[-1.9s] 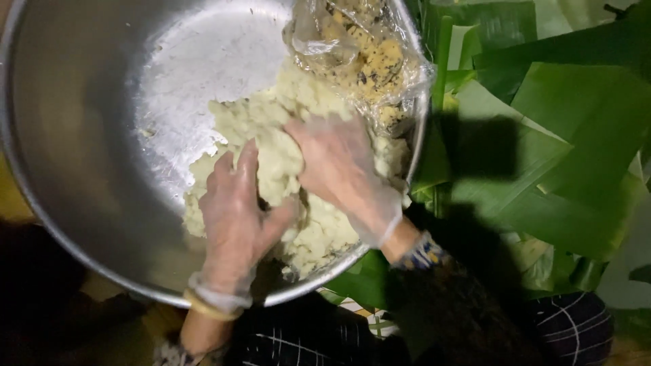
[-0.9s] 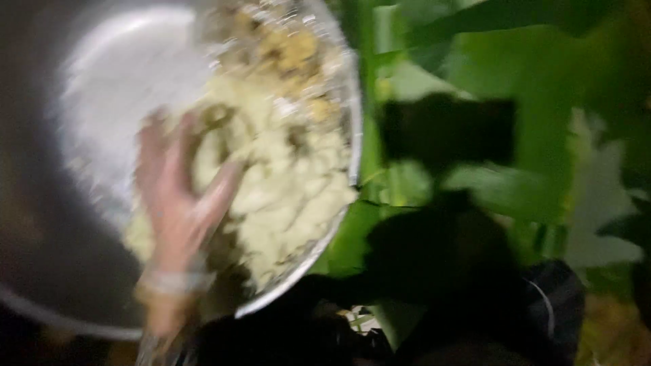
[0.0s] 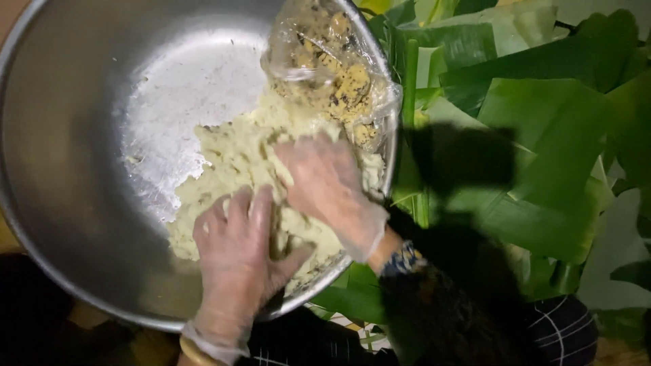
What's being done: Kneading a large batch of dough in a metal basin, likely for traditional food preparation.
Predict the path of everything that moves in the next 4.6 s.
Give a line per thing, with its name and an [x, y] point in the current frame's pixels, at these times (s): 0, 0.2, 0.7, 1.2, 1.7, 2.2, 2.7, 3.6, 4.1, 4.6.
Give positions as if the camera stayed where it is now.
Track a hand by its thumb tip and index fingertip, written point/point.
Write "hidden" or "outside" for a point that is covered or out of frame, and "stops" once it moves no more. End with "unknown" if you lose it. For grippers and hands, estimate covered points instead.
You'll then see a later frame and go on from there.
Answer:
large mass of pale dough: [277, 188] [282, 185] [286, 188] [288, 185] [283, 185] [282, 188] [279, 188] [277, 188] [292, 184] [276, 185]
left hand: [314, 244]/[264, 191] [254, 220]/[270, 159] [261, 194]/[254, 159] [236, 185]/[231, 157] [246, 242]/[244, 196] [188, 139]/[190, 118] [257, 194]/[261, 169] [249, 188]/[229, 133] [243, 143]/[238, 129] [275, 245]/[272, 187]
right hand: [304, 180]/[292, 165] [305, 228]/[301, 214] [279, 212]/[227, 145] [312, 244]/[301, 236] [294, 224]/[272, 208] [308, 262]/[274, 213] [271, 256]/[266, 194] [285, 205]/[301, 211] [298, 246]/[276, 158] [310, 210]/[295, 193]

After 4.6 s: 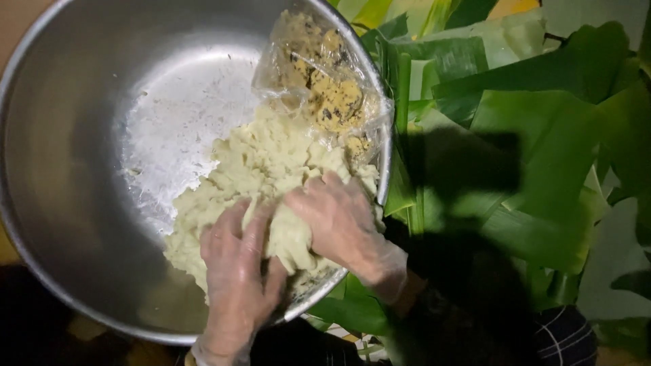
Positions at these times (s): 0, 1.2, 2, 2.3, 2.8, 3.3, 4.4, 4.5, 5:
left hand: [271, 258]/[267, 201] [232, 224]/[210, 178] [247, 201]/[224, 154] [258, 192]/[260, 163] [277, 197]/[270, 170] [266, 181]/[271, 161] [251, 186]/[249, 182] [251, 189]/[252, 184] [244, 174]/[248, 160]
right hand: [307, 222]/[292, 205] [303, 205]/[287, 169] [332, 232]/[315, 189] [332, 225]/[309, 201] [282, 211]/[261, 179] [294, 211]/[310, 219] [275, 196]/[248, 157] [265, 184]/[261, 167] [299, 234]/[293, 217]

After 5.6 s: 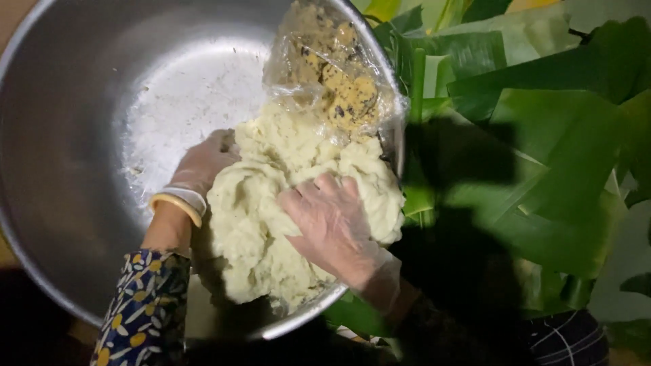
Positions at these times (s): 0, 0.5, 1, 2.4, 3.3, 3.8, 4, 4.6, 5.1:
left hand: [244, 149]/[233, 136] [266, 225]/[279, 179] [256, 207]/[249, 190] [209, 239]/[207, 225] [222, 196]/[199, 165] [284, 269]/[255, 236] [281, 207]/[275, 171] [317, 249]/[263, 196] [272, 198]/[288, 163]
right hand: [300, 225]/[299, 208] [295, 226]/[300, 210] [298, 217]/[279, 199] [299, 196]/[307, 187] [288, 174]/[251, 164] [308, 172]/[284, 164] [283, 190]/[288, 145] [313, 172]/[316, 148] [289, 172]/[293, 128]

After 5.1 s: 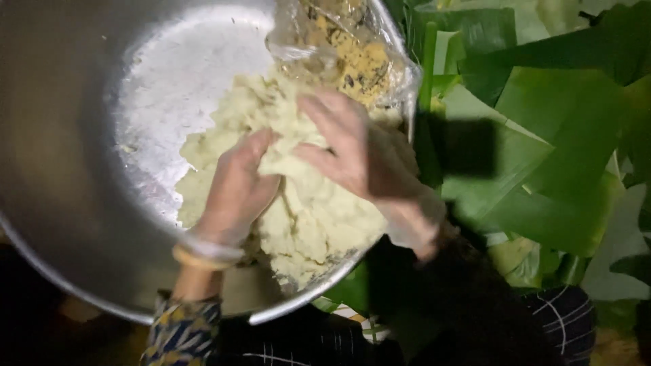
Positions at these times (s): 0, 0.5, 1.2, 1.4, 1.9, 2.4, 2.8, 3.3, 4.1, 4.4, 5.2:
large mass of pale dough: [297, 173] [304, 175] [309, 174] [306, 175] [292, 174] [306, 160] [309, 153] [315, 162] [310, 160] [304, 160] [301, 163]
left hand: [275, 175]/[291, 138] [271, 163]/[284, 142] [213, 175]/[211, 160] [244, 204]/[245, 170] [205, 199]/[185, 182] [275, 180]/[240, 140] [316, 179]/[283, 151] [251, 182]/[233, 137] [304, 270]/[301, 245] [289, 231]/[297, 221] [229, 222]/[222, 188]
right hand: [295, 146]/[299, 98] [346, 170]/[341, 163] [307, 236]/[313, 226] [311, 261]/[308, 254] [284, 134]/[285, 113] [290, 230]/[276, 209] [266, 259]/[247, 249] [291, 191]/[326, 201] [277, 228]/[260, 215] [311, 226]/[309, 199] [267, 220]/[290, 233]

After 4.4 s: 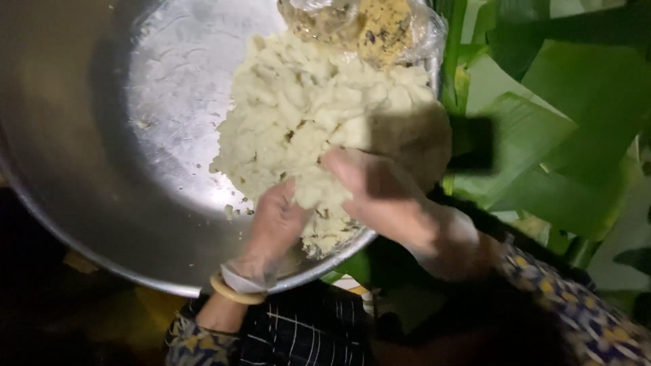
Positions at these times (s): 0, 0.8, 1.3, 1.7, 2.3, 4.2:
left hand: [316, 202]/[322, 193] [264, 187]/[255, 155] [221, 144]/[234, 161] [262, 194]/[240, 159] [313, 220]/[292, 195] [266, 149]/[284, 126]
right hand: [336, 197]/[334, 171] [297, 188]/[319, 201] [292, 198]/[286, 195] [327, 202]/[320, 210] [376, 163]/[385, 175] [339, 219]/[341, 192]

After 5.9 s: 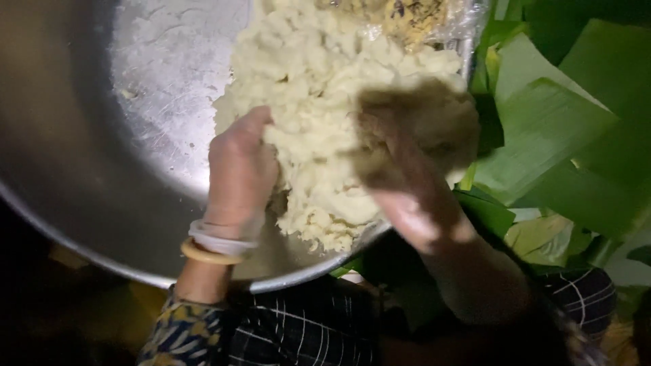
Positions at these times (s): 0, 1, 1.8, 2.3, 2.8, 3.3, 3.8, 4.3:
left hand: [252, 145]/[276, 128] [332, 209]/[340, 208] [255, 140]/[292, 104] [276, 156]/[255, 99] [252, 133]/[260, 114] [311, 208]/[262, 149] [254, 111]/[255, 124] [264, 208]/[262, 213]
right hand: [371, 173]/[372, 141] [372, 209]/[355, 150] [342, 165]/[332, 142] [367, 169]/[327, 115] [354, 157]/[340, 130] [348, 122]/[310, 102] [325, 238]/[313, 222] [283, 200]/[272, 187]

